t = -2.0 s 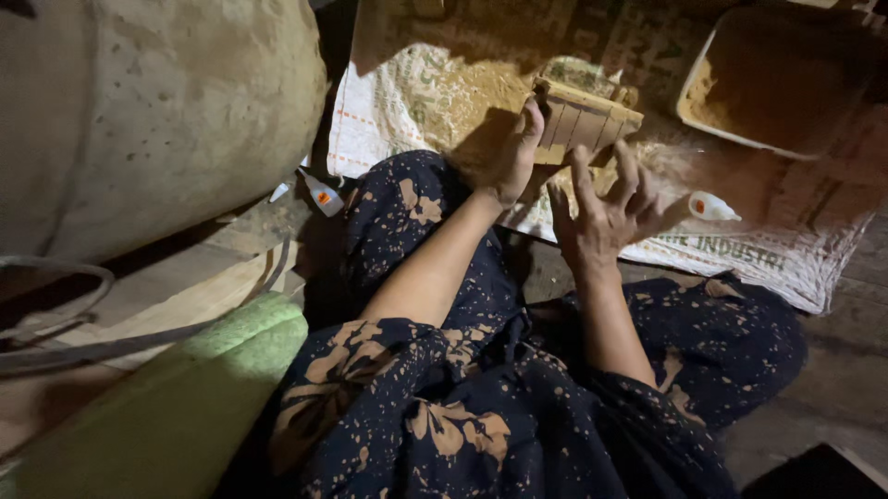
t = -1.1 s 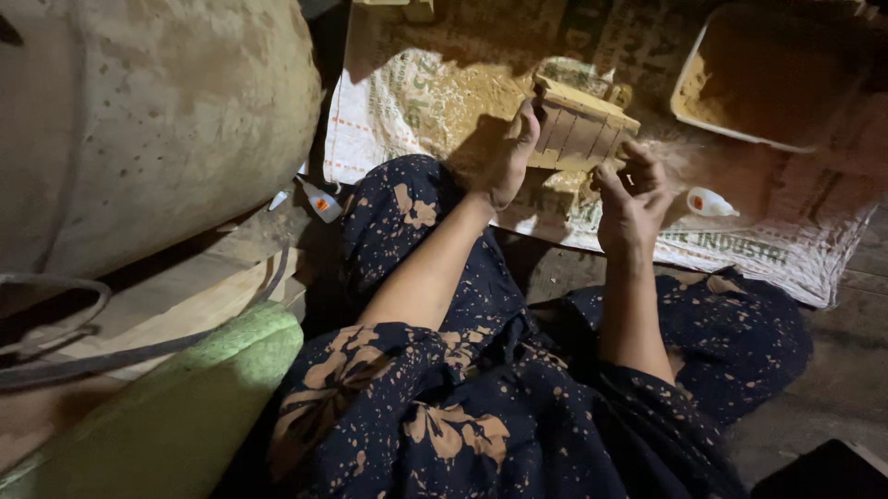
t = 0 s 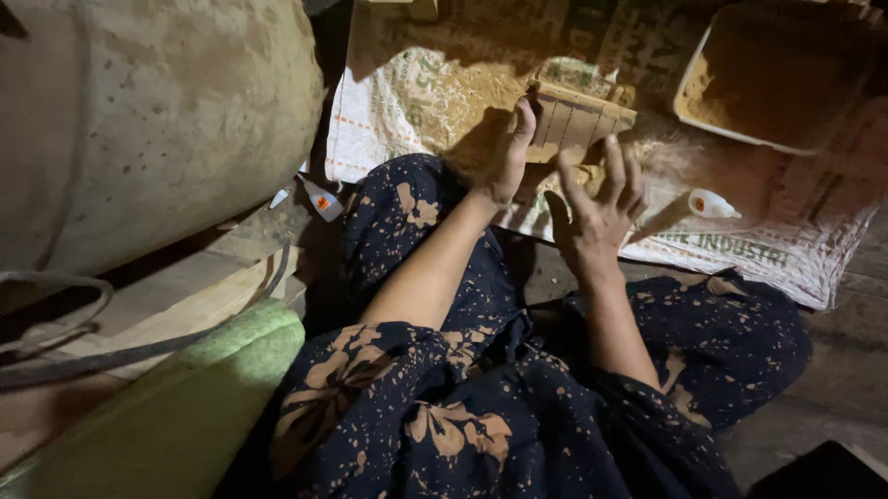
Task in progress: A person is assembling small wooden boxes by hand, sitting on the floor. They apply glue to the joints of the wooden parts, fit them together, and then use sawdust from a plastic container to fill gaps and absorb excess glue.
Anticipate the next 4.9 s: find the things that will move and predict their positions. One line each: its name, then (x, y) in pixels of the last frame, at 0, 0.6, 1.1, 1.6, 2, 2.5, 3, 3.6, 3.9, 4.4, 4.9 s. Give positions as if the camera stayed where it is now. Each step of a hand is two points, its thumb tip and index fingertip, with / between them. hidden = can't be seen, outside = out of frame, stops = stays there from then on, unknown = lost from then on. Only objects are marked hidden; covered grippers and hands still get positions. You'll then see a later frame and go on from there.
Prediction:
left hand: (539, 115)/(544, 115) (535, 114)/(537, 105) (534, 112)/(539, 102) (526, 109)/(533, 100) (535, 115)/(545, 97) (543, 117)/(556, 119) (544, 117)/(554, 132) (544, 113)/(541, 143) (525, 118)/(542, 103) (523, 107)/(526, 93) (526, 115)/(542, 96)
right hand: (554, 174)/(562, 149) (553, 171)/(562, 149) (603, 119)/(619, 96) (711, 91)/(707, 88) (557, 166)/(561, 170) (554, 165)/(585, 151) (550, 155)/(585, 146) (612, 124)/(623, 125) (744, 99)/(740, 127) (675, 139)/(674, 159) (609, 173)/(630, 166)

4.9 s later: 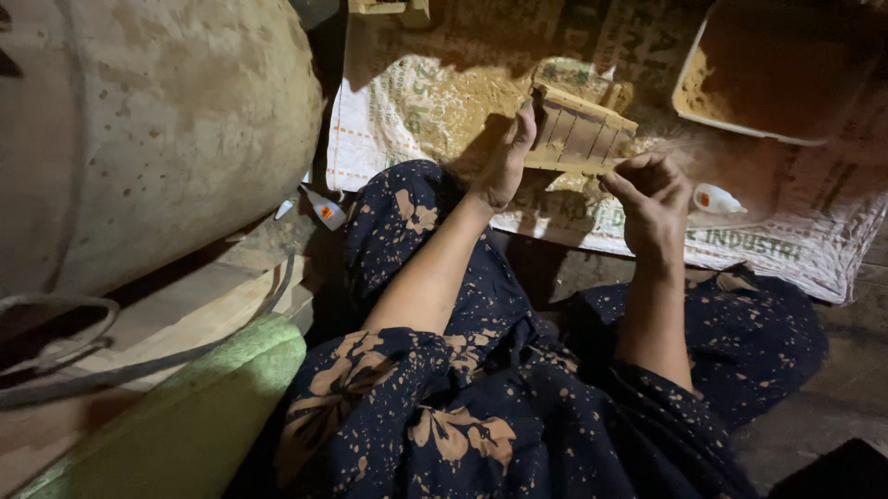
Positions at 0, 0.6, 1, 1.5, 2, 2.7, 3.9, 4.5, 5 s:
left hand: (523, 116)/(540, 96) (538, 122)/(551, 111) (529, 125)/(536, 103) (525, 115)/(524, 97) (521, 118)/(535, 96) (534, 124)/(542, 102) (523, 118)/(533, 102) (548, 131)/(552, 111) (540, 135)/(546, 126)
right hand: (609, 171)/(631, 163) (610, 171)/(631, 162) (676, 138)/(685, 131) (720, 106)/(721, 97) (588, 161)/(609, 158) (596, 168)/(625, 157) (735, 99)/(722, 95) (560, 165)/(581, 159) (560, 146)/(591, 145)

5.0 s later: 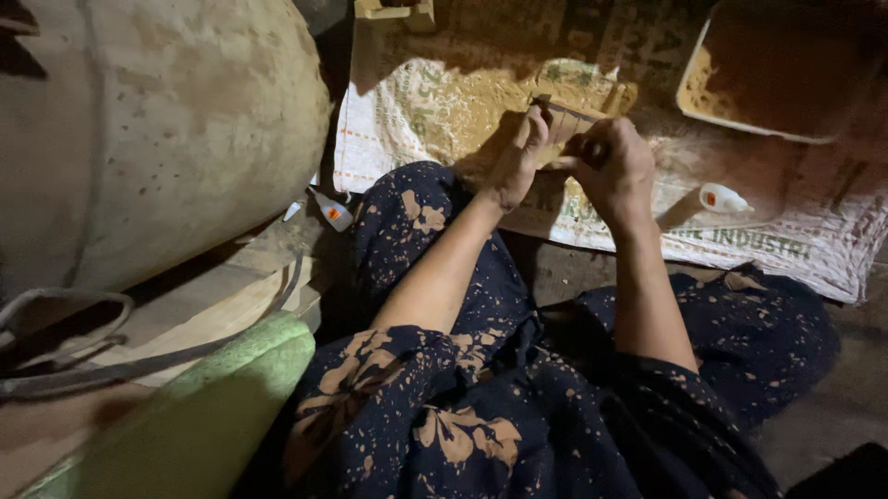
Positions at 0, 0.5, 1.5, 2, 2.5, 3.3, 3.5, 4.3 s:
small white glue bottle: (723, 200) (723, 200) (575, 203) (566, 204) (559, 204) stops
left hand: (544, 131)/(551, 122) (550, 143)/(567, 124) (549, 117)/(552, 103) (542, 115)/(543, 99) (543, 109)/(545, 96) (539, 113)/(545, 104) (543, 115)/(555, 124) (545, 116)/(548, 114)
right hand: (565, 142)/(596, 140) (695, 208)/(751, 216) (574, 205)/(587, 195) (567, 205)/(576, 199) (566, 200)/(568, 198) stops

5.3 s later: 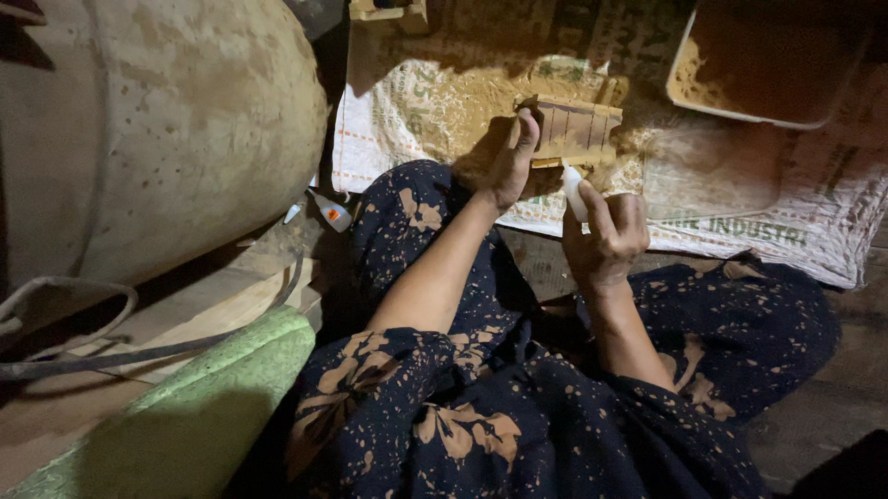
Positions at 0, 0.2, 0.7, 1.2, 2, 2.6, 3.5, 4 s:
small slatted wooden box: (572, 133) (572, 132) (572, 132) (571, 132) (568, 132) (498, 96) (557, 144) (576, 151)
small white glue bottle: (576, 193) (580, 192) (595, 190) (607, 189) (655, 180) (707, 179) (737, 181) (737, 181)
left hand: (534, 111)/(548, 119) (533, 112)/(548, 121) (531, 113)/(546, 128) (529, 114)/(544, 134) (533, 115)/(531, 114) (496, 104)/(473, 125) (528, 176)/(556, 174) (564, 195)/(541, 87)
right hand: (582, 193)/(580, 190) (589, 195)/(586, 189) (599, 189)/(600, 187) (611, 187)/(613, 185) (648, 187)/(671, 180) (701, 172)/(723, 184) (769, 186)/(804, 164) (693, 79)/(686, 82)

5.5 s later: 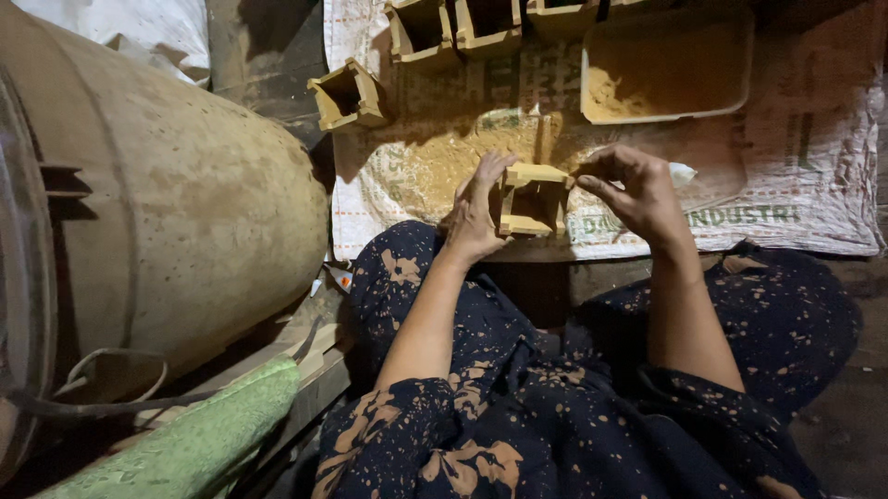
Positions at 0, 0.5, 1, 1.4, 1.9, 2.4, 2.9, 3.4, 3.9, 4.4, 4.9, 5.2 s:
small slatted wooden box: (534, 200) (531, 199) (534, 198) (536, 199) (550, 203) (548, 203) (551, 201) (552, 201) (553, 200) (534, 188) stops
left hand: (521, 231)/(509, 160) (514, 237)/(514, 162) (516, 231)/(511, 160) (532, 227)/(512, 161) (539, 216)/(525, 167) (543, 217)/(537, 176) (548, 219)/(533, 176) (553, 222)/(542, 178) (547, 223)/(532, 171) (530, 226)/(497, 155) stops
right hand: (575, 184)/(581, 170) (565, 188)/(574, 173) (570, 163)/(577, 152) (594, 121)/(595, 117) (631, 98)/(621, 102) (554, 191)/(556, 196) (555, 209)/(538, 201) (561, 203)/(551, 199) (565, 202)/(539, 202) (649, 101)/(647, 112) (579, 183)/(587, 184) (561, 207)/(567, 205)

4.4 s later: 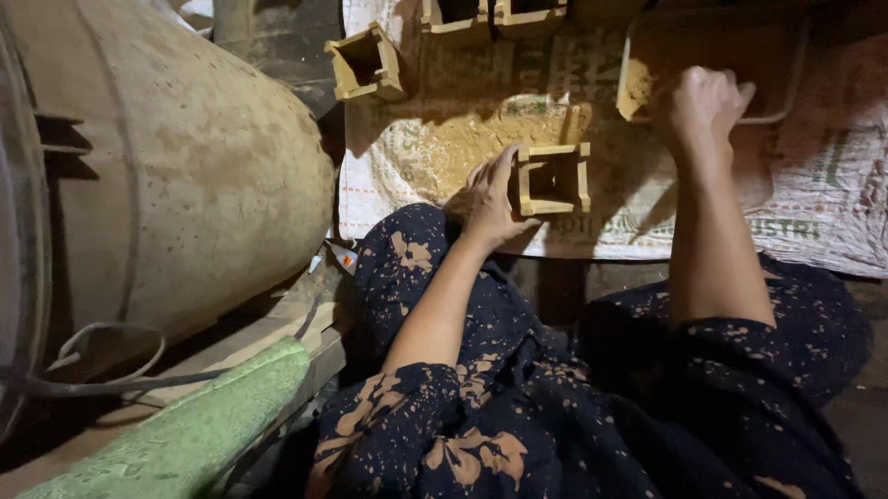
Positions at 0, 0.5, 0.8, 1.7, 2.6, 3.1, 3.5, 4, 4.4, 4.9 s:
small slatted wooden box: (554, 180) (550, 172) (552, 174) (550, 173) (564, 178) (571, 174) (573, 176) (573, 179) (561, 174) (558, 173)
left hand: (545, 219)/(520, 143) (544, 217)/(519, 139) (541, 215)/(520, 139) (535, 219)/(518, 138) (558, 207)/(530, 142) (558, 204)/(537, 145) (547, 192)/(540, 144) (560, 210)/(541, 149) (557, 209)/(529, 143) (554, 209)/(520, 138)
right hand: (678, 100)/(674, 112) (603, 181)/(611, 182) (582, 204)/(589, 202) (578, 202)/(588, 190) (672, 95)/(658, 111) (547, 205)/(550, 209) (552, 218)/(550, 212) (535, 229)/(525, 211) (536, 242)/(542, 235) (675, 170)/(728, 161)

